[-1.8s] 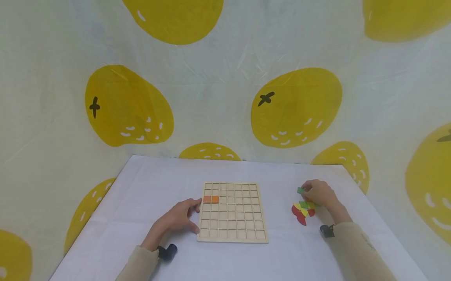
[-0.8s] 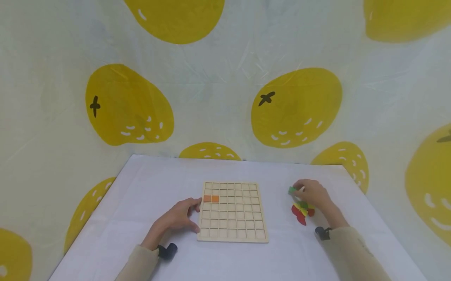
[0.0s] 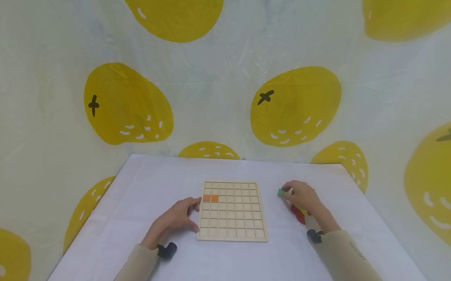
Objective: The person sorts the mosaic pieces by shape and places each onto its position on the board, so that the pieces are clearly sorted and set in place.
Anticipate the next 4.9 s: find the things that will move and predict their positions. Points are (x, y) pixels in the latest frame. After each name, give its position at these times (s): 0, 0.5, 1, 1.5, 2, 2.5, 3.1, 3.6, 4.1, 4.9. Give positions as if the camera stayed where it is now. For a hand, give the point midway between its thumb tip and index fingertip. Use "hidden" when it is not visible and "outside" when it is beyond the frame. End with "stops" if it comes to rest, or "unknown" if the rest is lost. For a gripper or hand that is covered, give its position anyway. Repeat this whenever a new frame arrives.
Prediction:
green square mosaic tile: (281, 193) (277, 193) (271, 194) (267, 194) (262, 195) (257, 196) (249, 195) (241, 196) (235, 198) (229, 198)
right hand: (287, 194) (283, 195) (278, 195) (273, 195) (268, 197) (262, 198) (254, 197) (245, 198) (240, 199) (234, 199)

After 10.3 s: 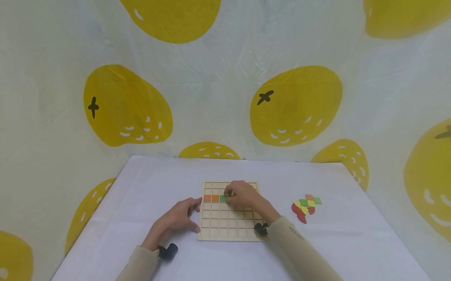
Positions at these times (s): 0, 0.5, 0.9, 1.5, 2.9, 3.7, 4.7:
right hand: (229, 198) (241, 197) (252, 195) (271, 193) (313, 198) stops

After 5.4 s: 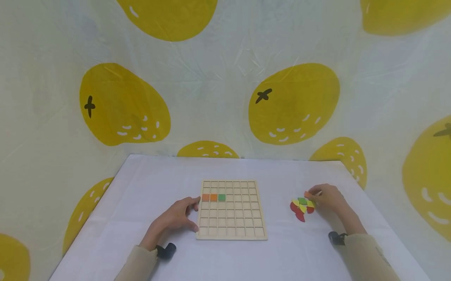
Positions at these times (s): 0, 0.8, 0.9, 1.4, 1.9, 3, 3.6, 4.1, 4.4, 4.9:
orange square mosaic tile: (307, 194) (304, 193) (303, 192) (298, 192) (292, 192) (280, 191) (275, 191) (271, 192) (269, 192) (265, 192)
right hand: (313, 198) (308, 195) (307, 195) (302, 195) (296, 195) (285, 194) (280, 193) (276, 193) (273, 193) (269, 193)

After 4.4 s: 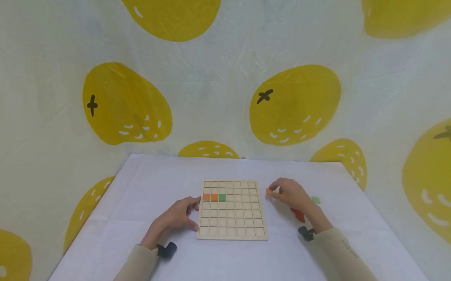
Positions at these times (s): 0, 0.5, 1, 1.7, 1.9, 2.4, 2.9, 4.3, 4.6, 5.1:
orange square mosaic tile: (269, 192) (266, 192) (262, 191) (254, 191) (251, 191) (246, 192) (239, 195) (236, 197) stops
right hand: (273, 193) (269, 193) (266, 193) (259, 192) (255, 193) (249, 195) (243, 197) (239, 199) stops

